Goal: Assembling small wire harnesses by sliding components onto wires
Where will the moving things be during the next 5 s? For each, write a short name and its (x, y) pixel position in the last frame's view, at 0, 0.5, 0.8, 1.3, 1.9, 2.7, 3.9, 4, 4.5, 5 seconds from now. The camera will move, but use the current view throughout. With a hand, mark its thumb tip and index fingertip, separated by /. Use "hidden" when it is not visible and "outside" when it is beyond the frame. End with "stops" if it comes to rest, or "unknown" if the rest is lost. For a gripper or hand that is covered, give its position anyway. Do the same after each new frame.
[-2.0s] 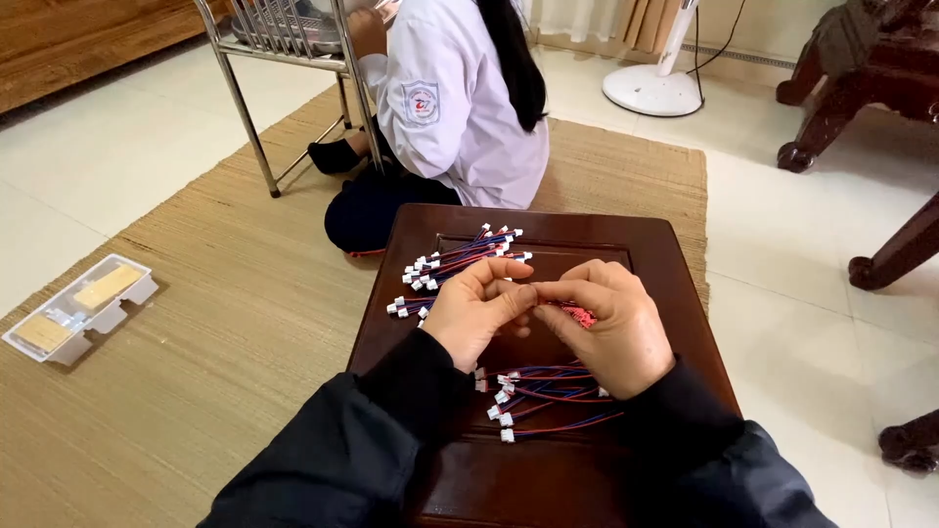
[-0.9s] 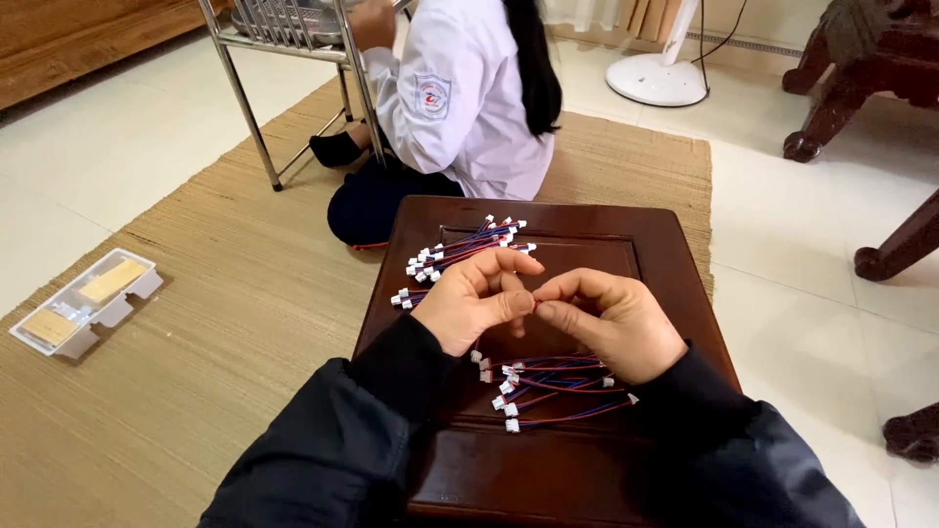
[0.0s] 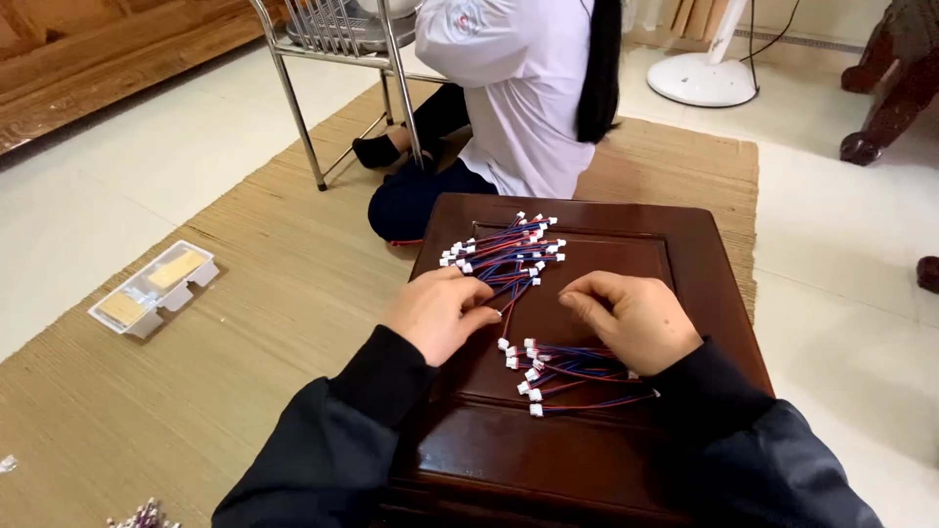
red and blue wire harness: hidden hidden (507, 258) (542, 213) (604, 229) (611, 240) (601, 255) (600, 255) (589, 257) (591, 263)
left hand: (495, 314)/(490, 297) (493, 306)/(490, 298) (472, 269)/(475, 268) (493, 239)/(496, 241) (549, 243)/(549, 235) (554, 246)/(556, 238) (558, 251)/(563, 241) (558, 250)/(563, 242) (557, 252)/(561, 242) (562, 259)/(568, 248)
right hand: (573, 302)/(566, 301) (568, 325)/(563, 325) (603, 285)/(597, 272) (607, 297)/(604, 291) (585, 296)/(585, 293) (570, 309)/(581, 305) (594, 275)/(582, 257) (597, 271)/(586, 256) (593, 272)/(595, 264) (597, 277)/(595, 261)

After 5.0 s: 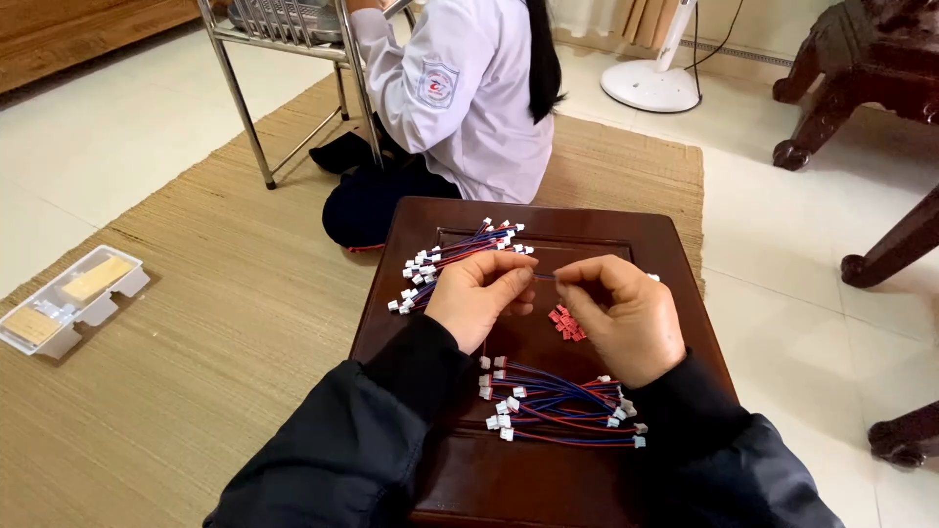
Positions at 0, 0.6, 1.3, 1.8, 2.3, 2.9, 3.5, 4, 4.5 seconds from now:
red and blue wire harness: (555, 277) (572, 284) (571, 288) (568, 291) (574, 304) (576, 309) (575, 306) (573, 332) (575, 394)
left hand: (526, 273)/(531, 262) (535, 280)/(540, 268) (539, 276)/(538, 259) (537, 278)/(537, 255) (549, 296)/(549, 268) (546, 302)/(549, 268) (541, 291)/(546, 258) (484, 353)/(482, 316) (458, 350)/(473, 353)
right hand: (561, 293)/(558, 277) (555, 284)/(554, 275) (552, 294)/(554, 282) (549, 296)/(548, 283) (548, 308)/(551, 298) (547, 313)/(549, 303) (555, 305)/(548, 293) (559, 337)/(549, 322) (541, 363)/(535, 362)

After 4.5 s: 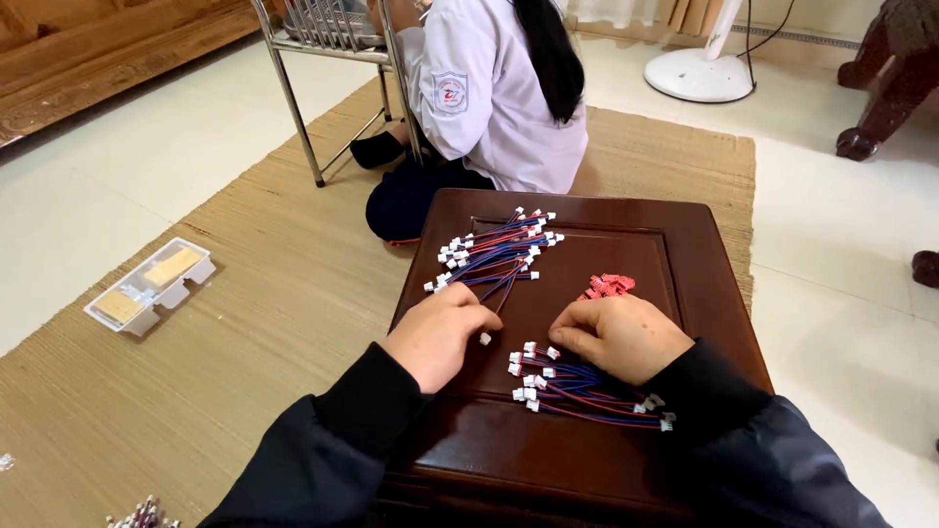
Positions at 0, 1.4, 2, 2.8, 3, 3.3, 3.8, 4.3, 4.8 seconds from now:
red and blue wire harness: (496, 289) (599, 186) (592, 204) (603, 238) (610, 246) (583, 251) (593, 259) (594, 266) (592, 270)
left hand: (483, 325)/(497, 329) (563, 224)/(559, 216) (549, 230)/(552, 224) (548, 237)/(557, 231) (553, 240)/(559, 234) (560, 245)/(558, 232) (568, 252)/(568, 233) (568, 257)/(570, 237) (574, 264)/(574, 228)
right hand: (561, 339)/(556, 338) (604, 309)/(598, 318) (575, 298)/(573, 290) (584, 268)/(561, 251) (567, 281)/(554, 258) (570, 270)/(573, 249) (574, 273)/(572, 256) (571, 276)/(569, 258) (576, 275)/(569, 264)

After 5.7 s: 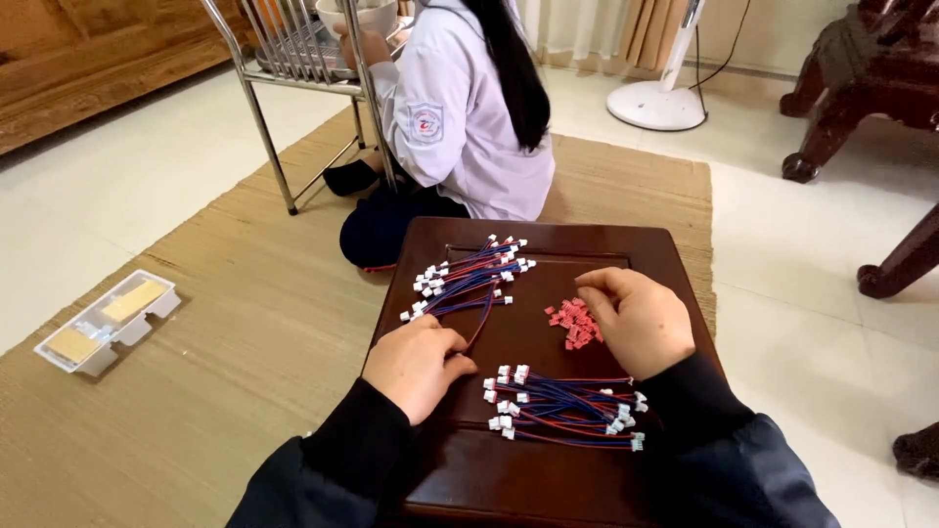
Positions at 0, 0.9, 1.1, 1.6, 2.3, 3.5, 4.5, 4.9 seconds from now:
red and blue wire harness: (483, 320) (513, 240) (560, 249) (568, 272) (583, 278) (564, 302) (564, 308) (570, 308)
left hand: (472, 367)/(461, 351) (466, 277)/(471, 269) (507, 275)/(509, 263) (506, 271)/(513, 274) (522, 274)/(526, 290) (536, 281)/(535, 302) (536, 292)/(536, 308) (540, 302)/(539, 315)
right hand: (586, 298)/(581, 287) (551, 306)/(563, 311) (557, 309)/(556, 310) (544, 303)/(542, 280) (536, 296)/(537, 286) (536, 312)/(538, 296) (541, 315)/(541, 304) (549, 320)/(547, 312)

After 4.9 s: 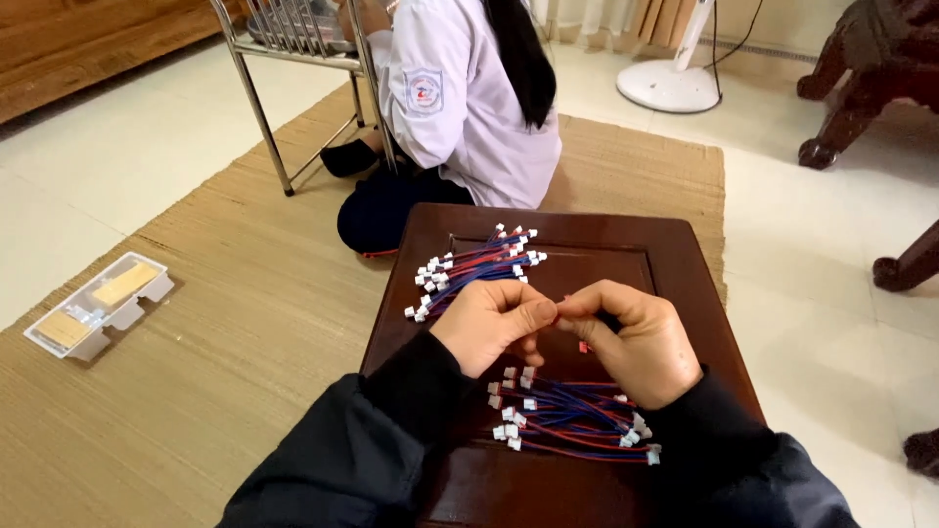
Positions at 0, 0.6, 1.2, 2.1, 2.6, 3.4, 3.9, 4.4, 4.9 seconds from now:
red and blue wire harness: (584, 312) (565, 363) stops
red and blue wire harness: hidden hidden hidden (471, 298) (466, 283) (558, 281) (572, 294) (573, 304) (580, 311)
left hand: (550, 305)/(549, 318) (458, 249)/(454, 240) (446, 275)/(448, 269) (441, 333)/(433, 324) (418, 302)/(418, 290) (531, 286)/(533, 269) (543, 291)/(543, 267) (546, 301)/(547, 274) (545, 307)/(546, 277)
right hand: (561, 325)/(559, 317) (544, 355)/(534, 345) (590, 312)/(586, 307) (574, 331)/(579, 326) (571, 307)/(575, 318) (572, 303)/(568, 294) (562, 302)/(567, 290) (554, 315)/(556, 299) (560, 325)/(564, 301)

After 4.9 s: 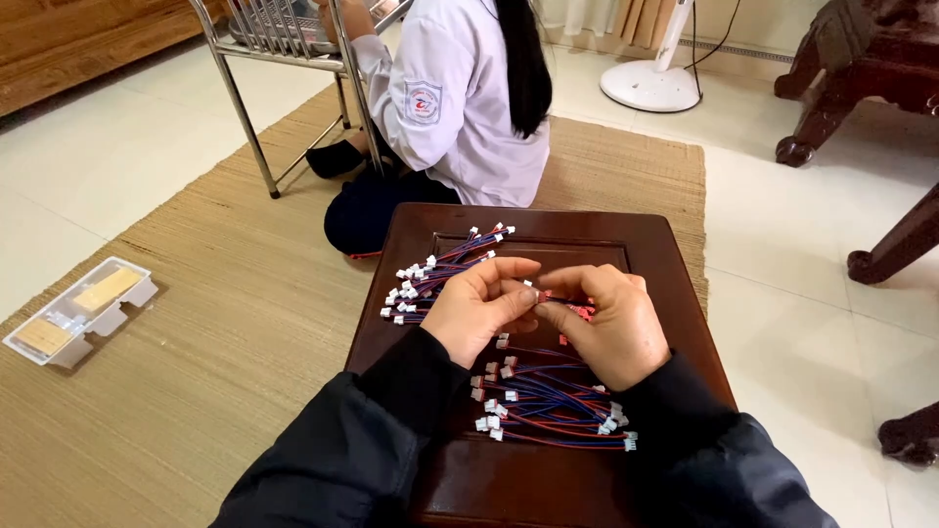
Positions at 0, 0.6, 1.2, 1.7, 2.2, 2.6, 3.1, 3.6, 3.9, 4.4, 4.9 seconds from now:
red and blue wire harness: (565, 299) (564, 302) (561, 303) (554, 354) stops
red and blue wire harness: hidden hidden hidden (457, 319) (456, 317) (531, 252) (564, 282) (570, 258) (571, 275) (567, 286) (554, 299)
left hand: (530, 294)/(530, 266) (529, 293)/(529, 263) (531, 304)/(538, 274) (414, 339)/(416, 317) (407, 327)/(400, 321) (467, 273)/(469, 262) (514, 286)/(519, 274) (517, 288)/(525, 268) (516, 293)/(520, 271) (524, 296)/(523, 271) (526, 301)/(525, 276)
right hand: (544, 312)/(547, 288) (544, 308)/(537, 295) (540, 311)/(541, 299) (562, 315)/(549, 309) (586, 330)/(582, 317) (583, 344)/(579, 339) (562, 347)/(567, 340) (554, 333)/(569, 331) (571, 307)/(572, 305) (559, 311)/(554, 289) (536, 308)/(535, 291)

